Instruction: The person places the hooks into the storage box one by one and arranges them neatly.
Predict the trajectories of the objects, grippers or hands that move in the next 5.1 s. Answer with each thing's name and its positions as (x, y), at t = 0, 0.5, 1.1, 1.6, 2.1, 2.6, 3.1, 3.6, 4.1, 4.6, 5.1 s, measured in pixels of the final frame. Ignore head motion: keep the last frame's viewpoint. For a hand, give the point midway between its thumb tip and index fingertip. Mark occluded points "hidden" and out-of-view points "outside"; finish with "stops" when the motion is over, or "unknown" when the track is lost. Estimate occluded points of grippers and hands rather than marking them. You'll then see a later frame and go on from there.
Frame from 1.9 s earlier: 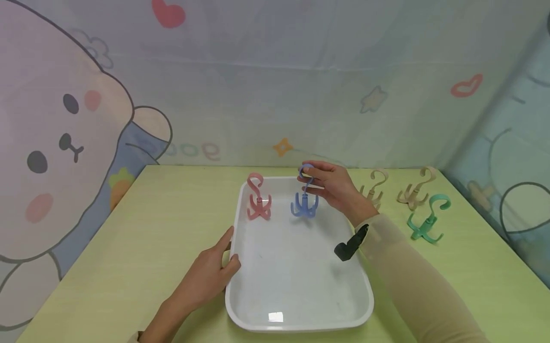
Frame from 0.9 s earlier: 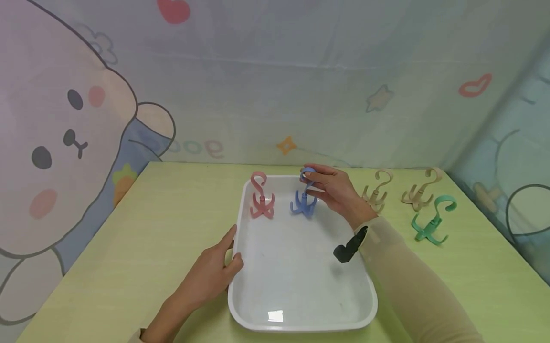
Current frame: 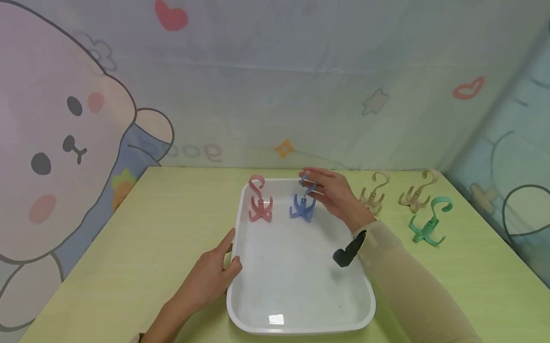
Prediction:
right hand: (301, 172) (311, 166) (318, 162) (326, 161) (338, 165) (351, 173) (361, 182) (369, 187) (375, 193) (381, 195) (392, 195)

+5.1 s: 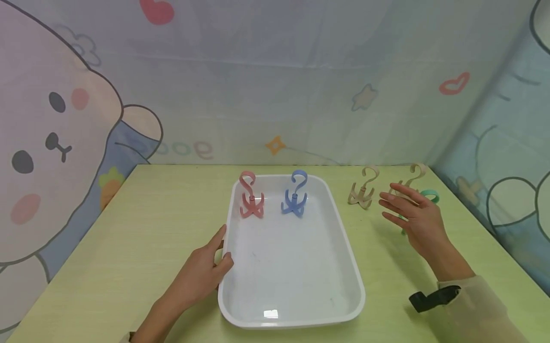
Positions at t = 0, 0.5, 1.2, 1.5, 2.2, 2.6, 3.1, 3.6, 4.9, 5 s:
green plastic multi-prong hook: (428, 200) (428, 200) (428, 200) (428, 200) (428, 200) (428, 200) (421, 219) stops
right hand: (381, 189) (393, 190) (418, 189) (430, 188) (442, 188) (432, 189) (417, 188) (408, 188) stops

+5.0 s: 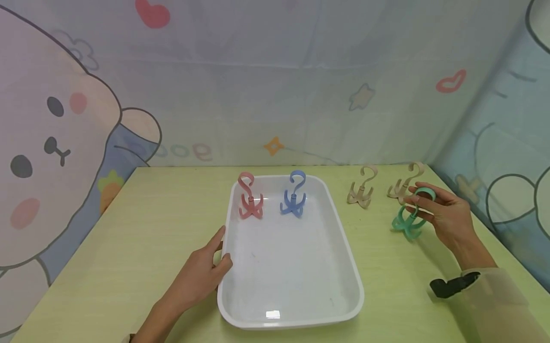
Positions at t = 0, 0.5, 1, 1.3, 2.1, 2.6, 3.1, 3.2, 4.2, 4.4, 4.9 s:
green plastic multi-prong hook: (412, 217) (406, 216) (402, 215) (400, 214) (393, 210) (387, 209) (383, 208) (382, 208) (374, 208) (373, 208) (366, 209)
right hand: (403, 189) (398, 186) (395, 185) (393, 184) (386, 176) (380, 174) (377, 173) (376, 173) (367, 172) (365, 172) (358, 172)

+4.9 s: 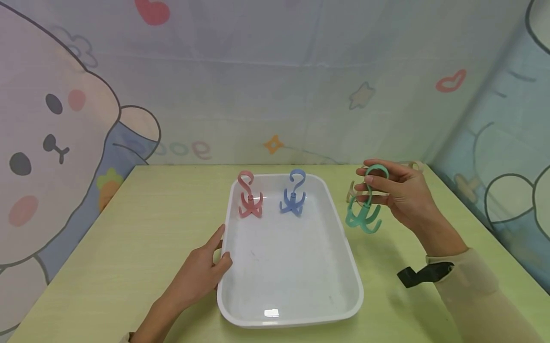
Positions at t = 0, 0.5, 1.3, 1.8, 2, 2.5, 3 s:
green plastic multi-prong hook: (365, 208) (358, 207) (349, 205) (342, 204) (339, 204) (332, 205) (324, 205)
right hand: (358, 171) (351, 171) (340, 168) (332, 166) (330, 166) (322, 166) (314, 167)

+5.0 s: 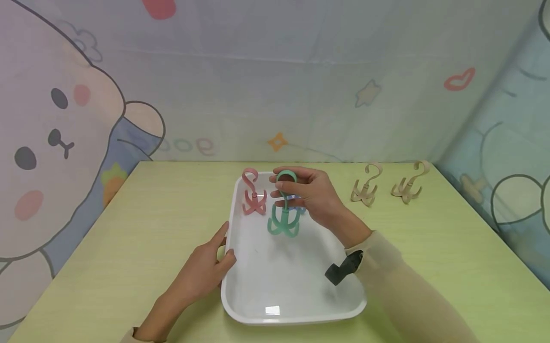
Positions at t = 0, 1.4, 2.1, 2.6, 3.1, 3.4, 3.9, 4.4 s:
green plastic multi-prong hook: (284, 212) (264, 218) (256, 222) stops
right hand: (274, 178) (253, 187) (243, 192) (243, 193) (240, 197) (238, 198) (243, 188) (250, 179)

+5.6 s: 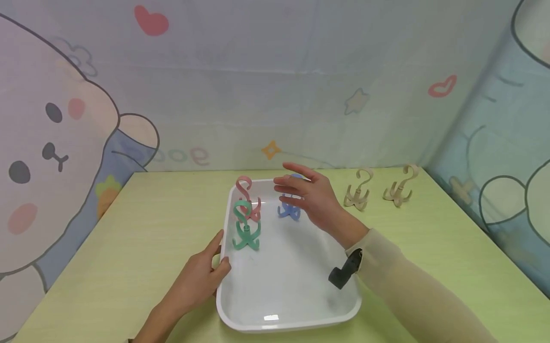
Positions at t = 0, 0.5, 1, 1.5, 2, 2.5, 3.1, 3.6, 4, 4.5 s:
right hand: (281, 172) (300, 167) (314, 163) (325, 160) (338, 163) (350, 167) (359, 171) (366, 172) (371, 172) (374, 173)

